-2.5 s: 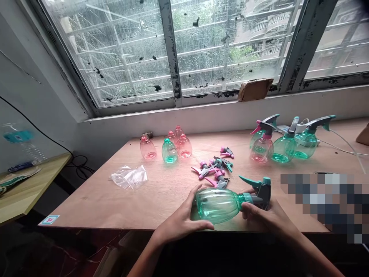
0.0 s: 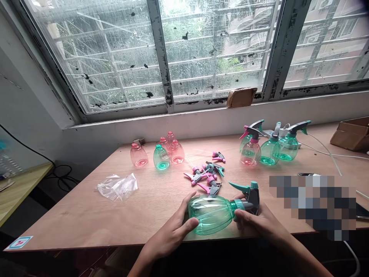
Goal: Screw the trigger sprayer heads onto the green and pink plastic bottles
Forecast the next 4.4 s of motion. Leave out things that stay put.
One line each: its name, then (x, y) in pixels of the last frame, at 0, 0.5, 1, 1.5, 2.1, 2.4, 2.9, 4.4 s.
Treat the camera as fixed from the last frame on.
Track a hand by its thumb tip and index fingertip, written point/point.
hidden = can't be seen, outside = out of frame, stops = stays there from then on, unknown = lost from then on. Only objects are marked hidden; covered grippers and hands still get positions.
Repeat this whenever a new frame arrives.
left hand: (199, 221)/(197, 192) (198, 218)/(196, 191) (196, 215)/(197, 192) (206, 242)/(199, 194) (207, 238)/(198, 190) (206, 235)/(199, 192) (203, 225)/(202, 195) (213, 245)/(194, 187)

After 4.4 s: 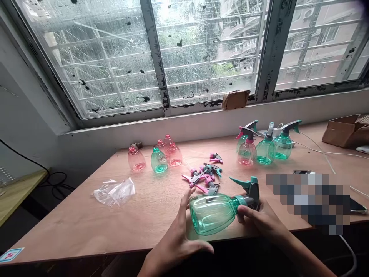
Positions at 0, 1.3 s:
left hand: (211, 247)/(192, 189) (210, 251)/(197, 197)
right hand: (235, 205)/(234, 204) (237, 215)/(231, 203)

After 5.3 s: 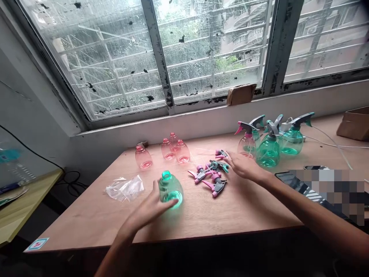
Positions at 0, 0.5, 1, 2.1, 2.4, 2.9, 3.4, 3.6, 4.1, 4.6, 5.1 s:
green translucent plastic bottle: (171, 192) (202, 206) (193, 199) (216, 206) (217, 207) (217, 212) (217, 214) (217, 213) (217, 211) stops
teal and grey trigger sprayer head: (219, 165) (226, 164) (251, 177) (252, 204) (253, 206) (254, 206) (254, 208) (254, 208) (254, 206) stops
left hand: (179, 197)/(170, 181) (202, 216)/(196, 192) (179, 194)/(188, 193) (217, 224)/(203, 187) (206, 212)/(189, 183) (218, 243)/(201, 186) (218, 246)/(200, 188) (212, 227)/(198, 186) (209, 225)/(199, 188) (203, 216)/(200, 190) (215, 240)/(200, 189)
right hand: (225, 160)/(223, 155) (221, 168)/(222, 162) (252, 179)/(248, 172) (238, 208)/(237, 198) (238, 208)/(238, 202) (240, 208)/(239, 204) (239, 208)/(241, 207) (240, 208)/(241, 208) (240, 206)/(242, 206) stops

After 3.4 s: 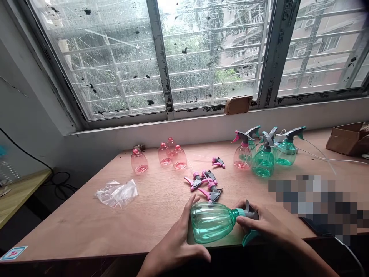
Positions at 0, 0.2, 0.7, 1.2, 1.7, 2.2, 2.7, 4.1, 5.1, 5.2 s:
left hand: (212, 257)/(196, 194) (206, 236)/(194, 193) (203, 234)/(195, 194) (198, 224)/(195, 196) (209, 250)/(196, 196) (207, 248)/(196, 197) (205, 243)/(195, 196) (207, 254)/(195, 196) (203, 238)/(195, 198) (204, 245)/(195, 198)

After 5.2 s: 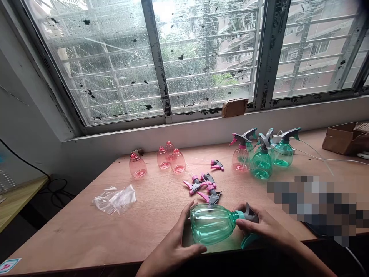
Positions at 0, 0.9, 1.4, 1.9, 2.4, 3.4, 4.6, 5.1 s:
left hand: (204, 252)/(194, 202) (196, 230)/(197, 204) (201, 243)/(195, 203) (204, 253)/(196, 203) (204, 249)/(197, 202) (197, 237)/(195, 202) (200, 243)/(195, 202) (206, 258)/(197, 203)

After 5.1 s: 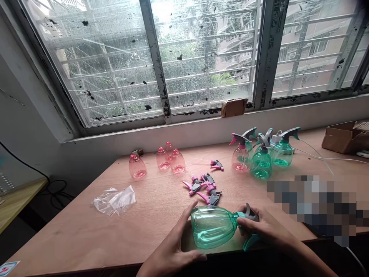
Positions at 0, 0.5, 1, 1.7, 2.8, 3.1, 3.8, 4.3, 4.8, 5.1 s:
left hand: (206, 259)/(197, 203) (205, 263)/(196, 204) (203, 254)/(196, 206) (201, 245)/(194, 203) (194, 237)/(193, 204) (198, 239)/(196, 205) (202, 246)/(199, 208) (194, 229)/(194, 203) (203, 253)/(195, 205) (205, 258)/(197, 205)

